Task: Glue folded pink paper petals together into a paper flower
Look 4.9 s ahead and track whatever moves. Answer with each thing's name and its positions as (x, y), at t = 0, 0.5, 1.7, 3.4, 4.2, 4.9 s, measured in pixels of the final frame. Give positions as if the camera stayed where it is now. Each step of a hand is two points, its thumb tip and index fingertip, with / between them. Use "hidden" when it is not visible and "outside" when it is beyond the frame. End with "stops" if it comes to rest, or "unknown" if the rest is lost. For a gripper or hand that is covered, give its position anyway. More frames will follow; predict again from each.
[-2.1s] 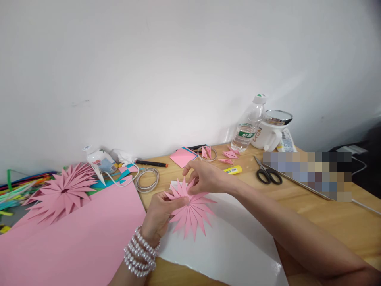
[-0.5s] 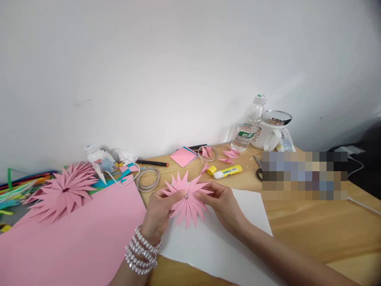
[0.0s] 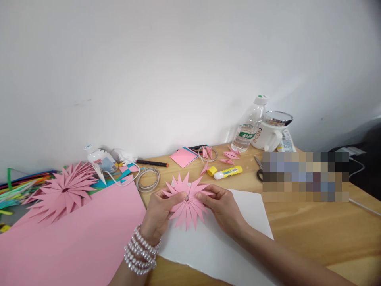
small pink paper flower: (187, 199) (187, 200) (187, 201) (189, 210) stops
left hand: (201, 192)/(199, 189) (201, 193)/(199, 190) (203, 195)/(198, 193) (206, 202)/(201, 203) (206, 203)/(200, 203) (205, 202)/(202, 198)
right hand: (210, 193)/(208, 188) (209, 194)/(214, 182) (209, 198)/(212, 177) (214, 210)/(205, 206) (213, 208)/(211, 206) (210, 207)/(211, 198)

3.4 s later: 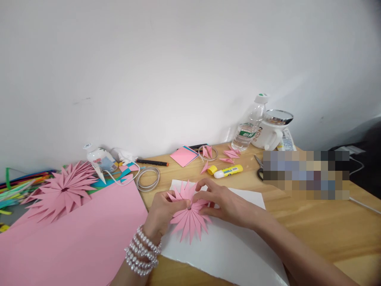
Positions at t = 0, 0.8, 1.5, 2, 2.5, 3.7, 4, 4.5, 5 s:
small pink paper flower: (189, 209) (189, 209) (188, 208) (190, 211) (191, 210) (188, 195) stops
left hand: (206, 201)/(201, 202) (206, 202)/(201, 202) (205, 201)/(202, 198) (205, 202)/(204, 198) (204, 200)/(204, 197) (202, 189)/(198, 184) (198, 188)/(195, 184) (199, 189)/(195, 187) (201, 190)/(200, 185)
right hand: (215, 209)/(205, 205) (214, 207)/(212, 205) (210, 206)/(212, 197) (228, 191)/(210, 191) (212, 207)/(206, 203) (209, 191)/(207, 193) (210, 184)/(207, 188) (211, 184)/(206, 189) (207, 187)/(206, 190)

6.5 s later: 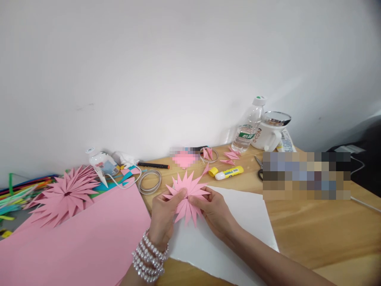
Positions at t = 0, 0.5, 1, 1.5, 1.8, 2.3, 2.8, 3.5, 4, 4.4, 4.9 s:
small pink paper flower: (187, 197) (189, 195) (191, 196) (191, 193) (192, 190) (192, 189) (189, 192) (186, 195) (185, 190) (185, 190) (188, 183)
left hand: (202, 189)/(200, 190) (196, 185)/(196, 193) (200, 188)/(193, 200) (201, 187)/(200, 191) (202, 189)/(202, 188) (192, 183)/(193, 184) (200, 187)/(200, 189) (199, 189)/(198, 187) (200, 190)/(198, 187) (200, 193)/(196, 188) (201, 189)/(198, 183)
right hand: (203, 195)/(206, 191) (205, 192)/(208, 185) (203, 200)/(210, 185) (204, 194)/(210, 181) (206, 190)/(210, 179) (209, 184)/(212, 184) (211, 178)/(210, 182) (201, 187)/(204, 191) (201, 188)/(201, 184) (199, 190)/(201, 189) (205, 183)/(205, 179)

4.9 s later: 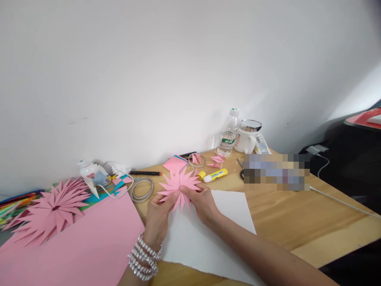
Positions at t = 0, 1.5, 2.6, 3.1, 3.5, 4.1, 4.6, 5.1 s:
small pink paper flower: (179, 188) (177, 201) (179, 201) (181, 190) (177, 193) (177, 197) (180, 190) (176, 194)
left hand: (190, 192)/(188, 187) (191, 199)/(187, 193) (192, 199)/(189, 193) (191, 192)/(189, 186) (188, 191)/(183, 185) (191, 196)/(186, 191) (187, 192)/(185, 186) (189, 193)/(186, 189)
right hand: (194, 186)/(195, 183) (191, 199)/(189, 196) (193, 195)/(192, 192) (197, 186)/(198, 183) (197, 188)/(199, 185) (191, 195)/(194, 194) (195, 190)/(195, 184) (192, 197)/(194, 189)

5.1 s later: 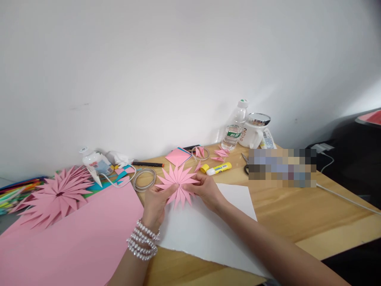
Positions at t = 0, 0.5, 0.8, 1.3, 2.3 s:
small pink paper flower: (179, 185) (179, 189) (180, 181) (179, 185) (179, 177)
left hand: (192, 184)/(189, 181) (194, 185)/(191, 181) (189, 182)/(187, 180) (192, 185)/(188, 182) (165, 171)/(182, 173)
right hand: (195, 188)/(197, 181) (194, 189)/(195, 184) (197, 184)/(196, 179) (198, 184)/(197, 178) (200, 178)/(200, 172)

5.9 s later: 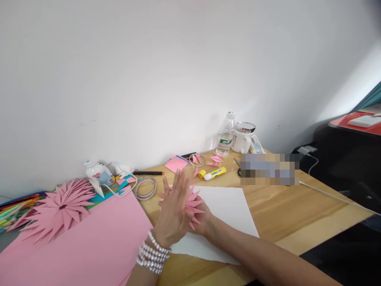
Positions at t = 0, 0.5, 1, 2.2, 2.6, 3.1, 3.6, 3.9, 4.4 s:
small pink paper flower: (186, 207) (180, 203) hidden (180, 190) (182, 190) (183, 195) stops
left hand: (205, 210)/(202, 175) (221, 213)/(217, 185) (172, 183)/(169, 171) (191, 189)/(188, 185) (187, 184)/(189, 186) (192, 185)/(192, 188) (193, 186)/(192, 192) (195, 187)/(194, 191) (193, 186)/(194, 188)

